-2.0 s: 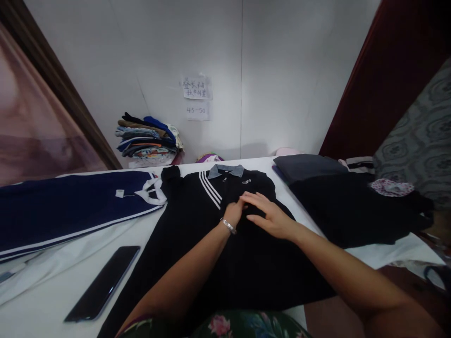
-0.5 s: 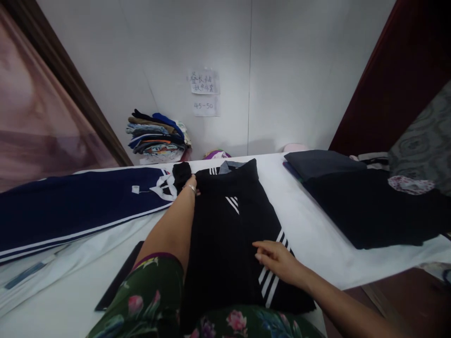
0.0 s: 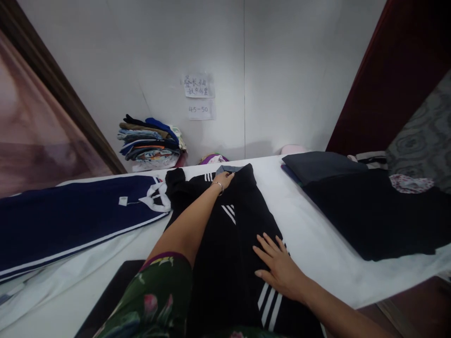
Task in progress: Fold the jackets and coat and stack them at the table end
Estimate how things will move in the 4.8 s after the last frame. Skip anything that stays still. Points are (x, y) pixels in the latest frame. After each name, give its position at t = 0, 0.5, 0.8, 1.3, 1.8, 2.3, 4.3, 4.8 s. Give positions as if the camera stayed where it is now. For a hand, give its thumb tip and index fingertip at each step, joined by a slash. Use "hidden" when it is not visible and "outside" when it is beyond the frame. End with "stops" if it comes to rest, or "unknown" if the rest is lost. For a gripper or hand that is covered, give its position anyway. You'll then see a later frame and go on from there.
black polo shirt with white stripes and grey collar: (225, 244) (225, 234) (226, 235) (222, 237) (228, 241) (224, 243) (222, 244) (231, 243)
left hand: (234, 174)/(230, 176) (253, 163)/(247, 166) (244, 168)/(242, 170) (232, 176)/(231, 176) (234, 186)/(233, 183) (239, 211)/(239, 209) (203, 195)/(204, 188) (247, 274)/(263, 267)
right hand: (257, 273)/(252, 247) (258, 280)/(249, 250) (256, 278)/(248, 250) (257, 279)/(249, 250) (257, 275)/(251, 250) (258, 288)/(252, 259) (244, 190)/(242, 184) (252, 182)/(251, 184)

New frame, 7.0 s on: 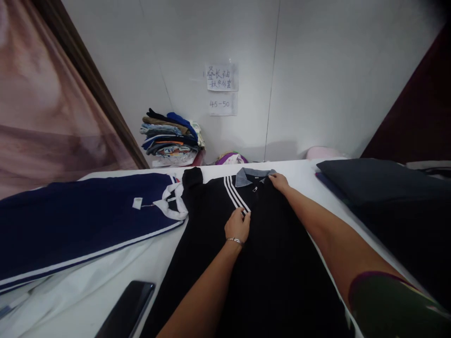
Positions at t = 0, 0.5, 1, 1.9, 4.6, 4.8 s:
black polo shirt with white stripes and grey collar: (247, 253) (252, 260) (260, 273) (258, 301) hidden (239, 260)
left hand: (248, 213)/(246, 209) (277, 235)/(268, 217) (305, 294)/(293, 263) outside unknown
right hand: (270, 176)/(269, 177) (267, 207)/(269, 196) (294, 288)/(287, 256) outside (282, 225)/(281, 219) (281, 223)/(282, 214)

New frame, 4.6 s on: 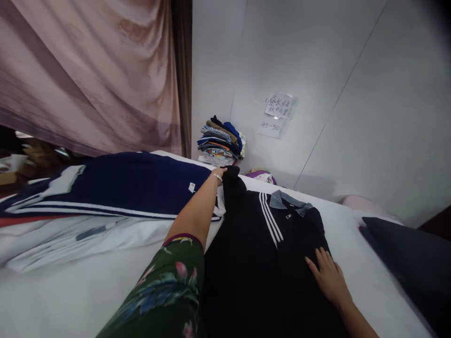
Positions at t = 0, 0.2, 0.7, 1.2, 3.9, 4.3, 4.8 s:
black polo shirt with white stripes and grey collar: hidden (264, 277) outside outside (297, 318) (303, 322) outside
right hand: (310, 264)/(308, 257) (310, 261)/(310, 252) (299, 209)/(297, 201) (325, 185)/(325, 180) outside outside outside/(334, 319)

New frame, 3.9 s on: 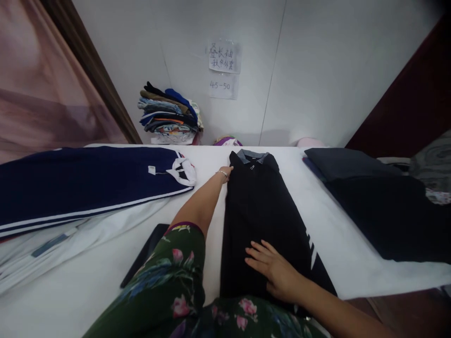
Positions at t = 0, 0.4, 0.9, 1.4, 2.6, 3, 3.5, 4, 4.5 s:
black polo shirt with white stripes and grey collar: (262, 225) (264, 225) (273, 242) (276, 243) hidden (257, 214) (257, 215) (261, 226) (267, 232)
left hand: (235, 166)/(233, 168) (234, 199)/(230, 191) (254, 295)/(250, 272) (266, 299)/(266, 294) unknown
right hand: (271, 283)/(244, 261) (267, 289)/(250, 263) (286, 213)/(274, 210) (289, 211)/(276, 202) (251, 247)/(250, 225) (250, 253)/(248, 228) (250, 253)/(248, 228) (251, 249)/(251, 226) (273, 233)/(271, 216)

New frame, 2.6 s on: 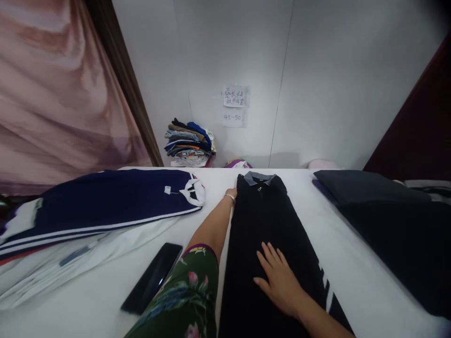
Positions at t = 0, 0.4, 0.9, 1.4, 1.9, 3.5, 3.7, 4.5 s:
black polo shirt with white stripes and grey collar: hidden (266, 240) (265, 241) (269, 253) (273, 261) (233, 255) (228, 257) (256, 259)
right hand: (255, 277)/(256, 251) (256, 285)/(254, 254) (256, 285)/(254, 254) (256, 279)/(257, 252) (280, 262)/(278, 242) (280, 185)/(280, 187) (294, 194)/(293, 193) (367, 244)/(365, 251)

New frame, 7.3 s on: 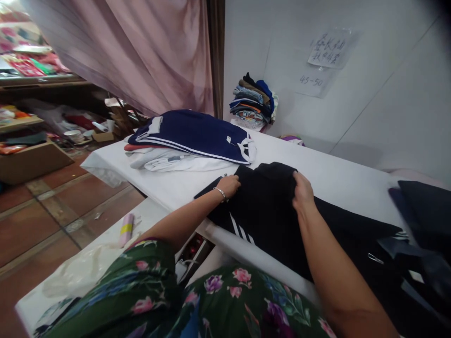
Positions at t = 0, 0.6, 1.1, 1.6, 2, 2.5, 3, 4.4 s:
black polo shirt with white stripes and grey collar: (314, 230) (310, 229) (312, 228) (308, 230) (308, 232) (285, 220) stops
left hand: (238, 187)/(238, 190) (231, 197)/(232, 197) (234, 207)/(229, 204) (230, 201)/(227, 200) (229, 195)/(223, 194) (246, 201)/(243, 188) (254, 207)/(254, 198) (268, 219)/(268, 212)
right hand: (293, 172)/(291, 177) (275, 177)/(270, 179) (249, 205)/(247, 196) (250, 205)/(247, 197) (246, 210)/(244, 200) (334, 253)/(329, 241) (410, 307)/(408, 293) (363, 277)/(363, 259)

